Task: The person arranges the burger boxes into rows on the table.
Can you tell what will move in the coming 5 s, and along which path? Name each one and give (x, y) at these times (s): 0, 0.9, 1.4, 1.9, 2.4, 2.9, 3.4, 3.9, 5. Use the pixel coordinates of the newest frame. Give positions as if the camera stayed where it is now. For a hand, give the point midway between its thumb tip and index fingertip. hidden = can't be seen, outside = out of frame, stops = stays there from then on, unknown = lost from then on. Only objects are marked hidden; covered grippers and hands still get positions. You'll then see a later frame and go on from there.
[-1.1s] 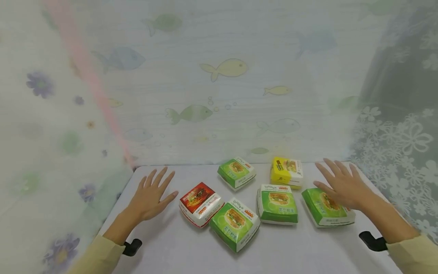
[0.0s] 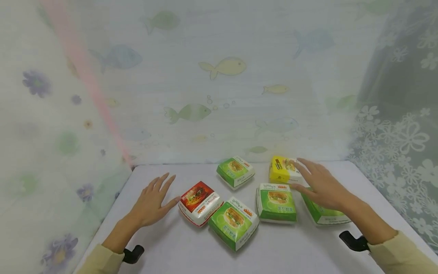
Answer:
left hand: (176, 187) (177, 189) (180, 192) (181, 195) (182, 196) (182, 198) (184, 206) (184, 208) (184, 203)
right hand: (289, 174) (266, 177) (254, 178) (245, 180) (234, 181) (223, 182) (218, 192) (213, 200) (216, 201)

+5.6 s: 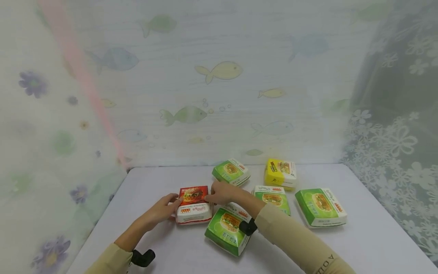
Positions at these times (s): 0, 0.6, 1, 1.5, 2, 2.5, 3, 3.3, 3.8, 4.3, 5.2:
red and white burger box: (194, 205) (194, 204) (193, 204) (193, 202) (192, 190) (192, 180) (191, 174) (190, 172) (191, 171) (192, 172) (194, 173)
left hand: (180, 198) (179, 198) (181, 199) (182, 196) (180, 185) (181, 176) (180, 169) stops
right hand: (207, 200) (207, 197) (206, 201) (207, 200) (204, 191) (204, 179) (202, 175) (201, 173) (201, 172) (202, 176) (204, 176)

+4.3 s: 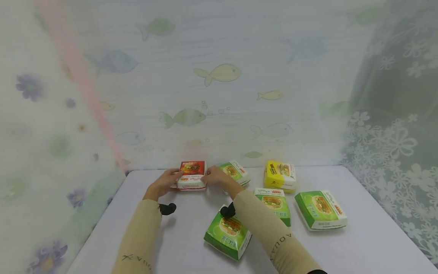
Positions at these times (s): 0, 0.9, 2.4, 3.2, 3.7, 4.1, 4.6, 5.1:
left hand: (180, 171) (180, 170) (175, 183) (186, 196) (206, 215) (217, 228) (214, 226) (213, 223)
right hand: (202, 178) (203, 178) (213, 184) (233, 203) (238, 212) (237, 218) (239, 222) (237, 216)

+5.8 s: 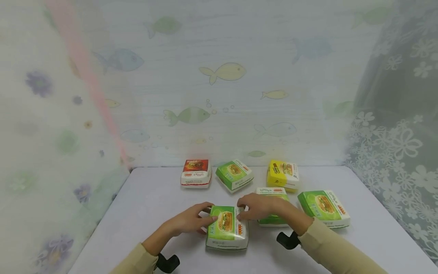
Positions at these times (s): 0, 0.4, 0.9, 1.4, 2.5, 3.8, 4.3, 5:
green and white burger box: (227, 227) (224, 227) (224, 227) (222, 225) (220, 223) (207, 215) (194, 213) (186, 212)
left hand: (216, 213) (213, 210) (209, 220) (207, 212) (205, 212) (192, 205) (180, 202) (173, 202)
right hand: (236, 216) (236, 216) (231, 214) (236, 223) (236, 226) (219, 218) (207, 214) (199, 213)

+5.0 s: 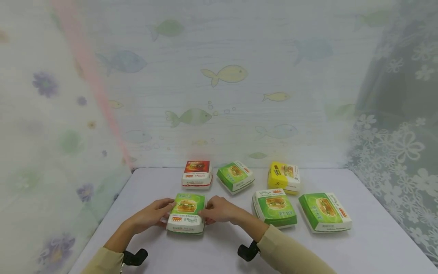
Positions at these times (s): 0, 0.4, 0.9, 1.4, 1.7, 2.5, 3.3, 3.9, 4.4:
left hand: (174, 203) (173, 203) (173, 202) (170, 195) (172, 192) (190, 191) (208, 186) (225, 175) (226, 174)
right hand: (200, 214) (200, 214) (202, 215) (206, 218) (214, 214) (228, 205) (243, 197) (252, 186) (252, 175)

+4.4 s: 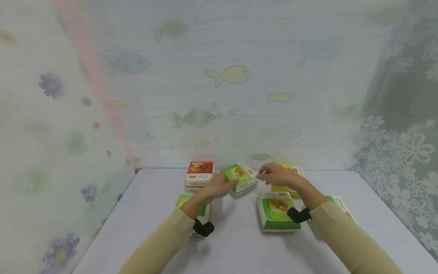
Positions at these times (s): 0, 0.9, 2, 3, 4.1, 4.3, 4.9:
right hand: (255, 176) (249, 172) (251, 180) (251, 174) (250, 175) (249, 181) (246, 187)

